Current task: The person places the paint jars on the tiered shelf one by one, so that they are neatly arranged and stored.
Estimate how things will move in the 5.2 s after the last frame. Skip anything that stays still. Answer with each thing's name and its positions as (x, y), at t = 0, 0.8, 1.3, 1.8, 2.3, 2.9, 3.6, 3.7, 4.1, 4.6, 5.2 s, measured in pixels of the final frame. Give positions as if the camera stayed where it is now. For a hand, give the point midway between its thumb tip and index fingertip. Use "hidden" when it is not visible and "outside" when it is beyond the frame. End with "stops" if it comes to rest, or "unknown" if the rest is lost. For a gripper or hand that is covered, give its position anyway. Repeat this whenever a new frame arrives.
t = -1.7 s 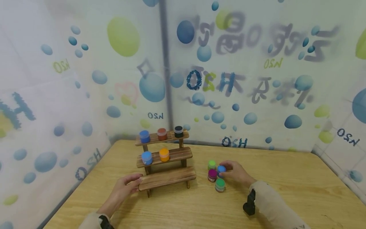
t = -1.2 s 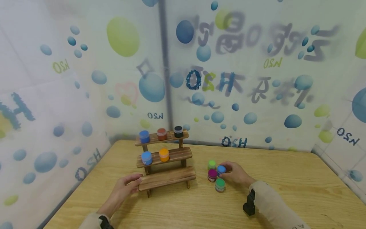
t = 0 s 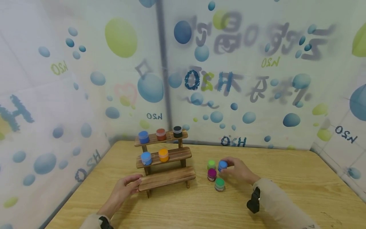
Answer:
blue paint jar: (222, 166) (216, 161) (208, 161) (199, 158) (191, 154) (185, 151) (182, 151) stops
right hand: (217, 166) (211, 162) (202, 161) (193, 159) (186, 154) (180, 151) (177, 151) (177, 151) (177, 151) (177, 151) (183, 150)

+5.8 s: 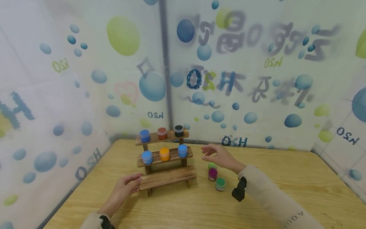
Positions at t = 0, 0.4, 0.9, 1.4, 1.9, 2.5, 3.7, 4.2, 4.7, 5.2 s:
dark green paint jar: (221, 184) (221, 184) (221, 184) (221, 184) (221, 183) (221, 183) (223, 180) (221, 175) (215, 172) (201, 173)
right hand: (198, 153) (209, 162) (217, 168) (218, 176) (217, 180) (215, 182) (217, 179) (216, 174) (209, 171) (195, 172)

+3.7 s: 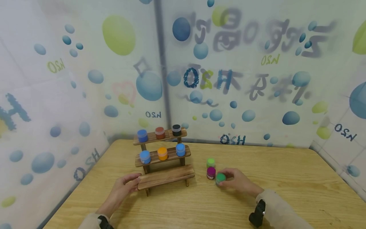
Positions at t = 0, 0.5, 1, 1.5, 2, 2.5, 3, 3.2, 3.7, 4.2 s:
dark green paint jar: (221, 179) (219, 173) (213, 170) (199, 171) (185, 174) (172, 175) (157, 178) (153, 179) (150, 180) (150, 179)
right hand: (215, 178) (214, 173) (207, 169) (194, 171) (179, 174) (165, 176) (151, 179) (148, 180) (143, 180) (143, 179)

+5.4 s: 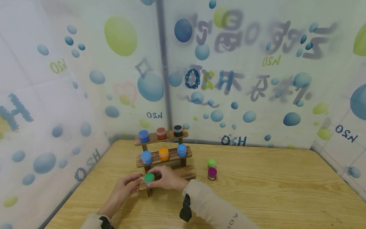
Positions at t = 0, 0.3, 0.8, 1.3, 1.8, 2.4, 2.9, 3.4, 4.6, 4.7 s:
right hand: (144, 180) (144, 181) (147, 179) (154, 179) (166, 179) (188, 176) (201, 173) (210, 168) (208, 173) (208, 173)

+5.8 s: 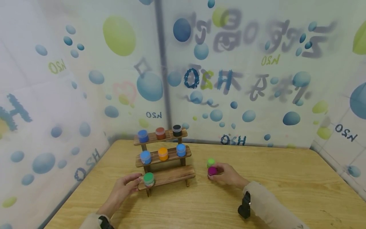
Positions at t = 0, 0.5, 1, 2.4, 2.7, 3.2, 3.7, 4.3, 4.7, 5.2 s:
magenta paint jar: (212, 172) (213, 172) (210, 172) (190, 171) (186, 173) (178, 174) (171, 174) (166, 175) stops
right hand: (207, 174) (207, 173) (205, 173) (185, 173) (180, 174) (173, 175) (166, 177) (161, 177) stops

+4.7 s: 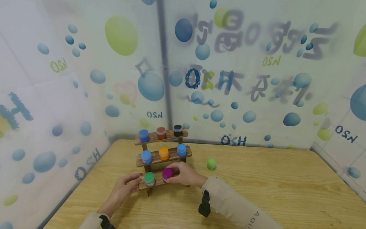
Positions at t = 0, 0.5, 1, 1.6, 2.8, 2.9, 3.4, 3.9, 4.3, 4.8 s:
right hand: (162, 177) (162, 177) (162, 177) (162, 177) (167, 175) (167, 175) (176, 174) (185, 173) (194, 170) (204, 170)

